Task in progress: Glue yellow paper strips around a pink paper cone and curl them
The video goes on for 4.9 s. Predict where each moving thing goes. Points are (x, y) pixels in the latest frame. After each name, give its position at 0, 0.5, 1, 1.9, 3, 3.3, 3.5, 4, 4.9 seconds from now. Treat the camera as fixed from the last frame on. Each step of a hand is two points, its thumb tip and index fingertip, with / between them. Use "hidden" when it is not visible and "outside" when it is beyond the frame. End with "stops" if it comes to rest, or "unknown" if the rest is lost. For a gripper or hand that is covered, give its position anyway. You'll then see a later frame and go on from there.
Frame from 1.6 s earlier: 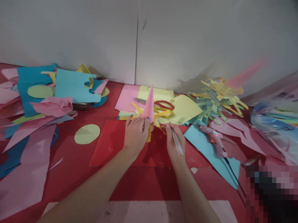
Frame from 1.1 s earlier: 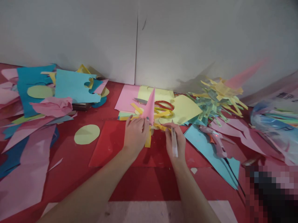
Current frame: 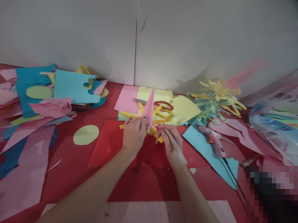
slim white pen-like tool: (176, 147) (174, 142) (175, 145) (171, 144) (180, 146) (180, 146) (180, 145) (182, 146) (170, 136)
left hand: (144, 120)/(148, 128) (149, 123)/(144, 110) (151, 122)/(151, 111) (137, 124)/(145, 116) (141, 125)/(148, 121) (143, 126)/(150, 124) (142, 126)/(149, 123) (137, 128)/(144, 118) (138, 131)/(146, 121)
right hand: (163, 132)/(161, 130) (166, 127)/(161, 126) (167, 127)/(166, 128) (159, 128)/(160, 131) (167, 126)/(160, 127) (166, 126)/(159, 126) (166, 126)/(159, 126) (169, 125)/(164, 123) (159, 129)/(159, 132)

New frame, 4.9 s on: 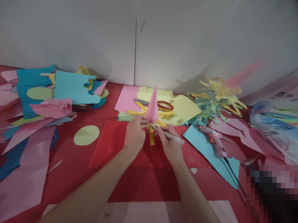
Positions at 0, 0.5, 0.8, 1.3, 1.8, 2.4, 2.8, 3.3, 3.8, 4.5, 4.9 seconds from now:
slim white pen-like tool: (170, 136) (168, 136) (170, 137) (168, 136) (170, 137) (172, 137) (172, 136) (171, 136) (173, 136) (173, 137) (177, 135)
right hand: (159, 129)/(159, 132) (158, 129)/(159, 133) (159, 128)/(161, 134) (158, 130)/(158, 131) (159, 129)/(160, 135) (160, 129)/(162, 134) (161, 129)/(164, 136) (160, 129)/(162, 136) (161, 130)/(164, 137) (162, 130)/(165, 137) (168, 127)/(167, 133)

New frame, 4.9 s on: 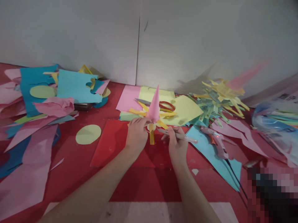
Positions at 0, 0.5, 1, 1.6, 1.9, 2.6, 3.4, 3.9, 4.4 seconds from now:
slim white pen-like tool: (179, 136) (181, 137) (179, 136) (178, 136) (178, 137) (178, 136) (175, 138) stops
left hand: (141, 131)/(151, 124) (140, 129)/(150, 128) (130, 121)/(126, 111) (126, 117)/(126, 109) (127, 116)/(127, 109) (133, 118)/(134, 114) (143, 128)/(147, 122) (143, 128)/(148, 124) (144, 128)/(148, 124)
right hand: (170, 127)/(169, 133) (169, 126)/(169, 137) (168, 127)/(170, 138) (168, 126)/(170, 137) (168, 127)/(170, 137) (168, 126)/(169, 137) (162, 129)/(166, 139) stops

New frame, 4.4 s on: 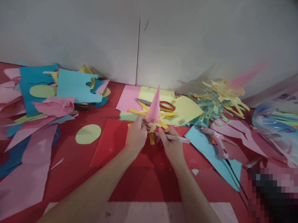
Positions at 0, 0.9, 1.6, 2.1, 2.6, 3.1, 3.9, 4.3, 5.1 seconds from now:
pink paper cone with yellow strips: (154, 113) (154, 113) (154, 112) (153, 112) (155, 113) (156, 109) (158, 109) (156, 114) (155, 117)
slim white pen-like tool: (173, 138) (174, 138) (175, 138) (183, 138) (197, 139) (195, 136) (196, 136) (196, 137) (192, 136)
left hand: (144, 128)/(148, 124) (144, 129)/(149, 124) (144, 128)/(149, 125) (144, 128)/(150, 124) (147, 118)/(147, 113) (159, 110)/(155, 103) (161, 111)/(159, 100) (157, 115)/(157, 106) (143, 118)/(143, 110)
right hand: (160, 130)/(165, 138) (162, 132)/(167, 140) (164, 132)/(168, 141) (176, 128)/(177, 138) (191, 127)/(187, 136) (192, 125)/(186, 132) (193, 126)/(187, 132) (188, 125)/(180, 130) (184, 125)/(176, 131)

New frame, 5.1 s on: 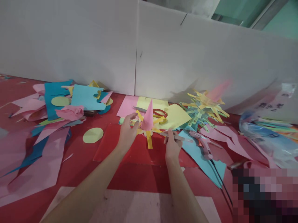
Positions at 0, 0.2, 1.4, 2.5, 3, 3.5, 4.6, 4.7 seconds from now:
slim white pen-like tool: (177, 138) (174, 136) (177, 143) (167, 135) stops
left hand: (138, 123)/(138, 116) (141, 125)/(141, 131) (160, 150)/(157, 158) (162, 144)/(160, 156) stops
right hand: (170, 129)/(165, 134) (170, 128)/(165, 134) (170, 130)/(167, 135) (159, 126)/(163, 134) (157, 128)/(161, 134) (156, 128)/(160, 135) stops

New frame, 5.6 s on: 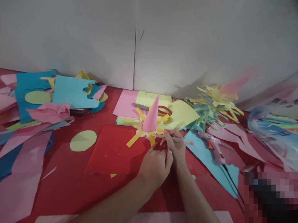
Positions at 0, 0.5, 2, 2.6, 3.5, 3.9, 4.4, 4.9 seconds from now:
pink paper cone with yellow strips: (150, 122) (150, 122) (150, 122) (150, 122) (150, 122) (150, 122) (150, 121) (153, 111)
slim white pen-like tool: (176, 139) (177, 139) (172, 139) (175, 140) (183, 142) (177, 132) (162, 118) (170, 114)
left hand: (169, 151)/(169, 163) (170, 155)/(168, 163) (169, 153)/(168, 163) (168, 154)/(168, 163) (173, 157)/(171, 167) (182, 175)/(175, 183) (180, 172)/(175, 181) (181, 172)/(175, 180)
right hand: (164, 130)/(169, 137) (166, 128)/(169, 140) (162, 132)/(167, 141) (164, 133)/(168, 142) (175, 127)/(173, 128) (166, 126)/(168, 118) (150, 119)/(153, 111) (155, 107)/(160, 102)

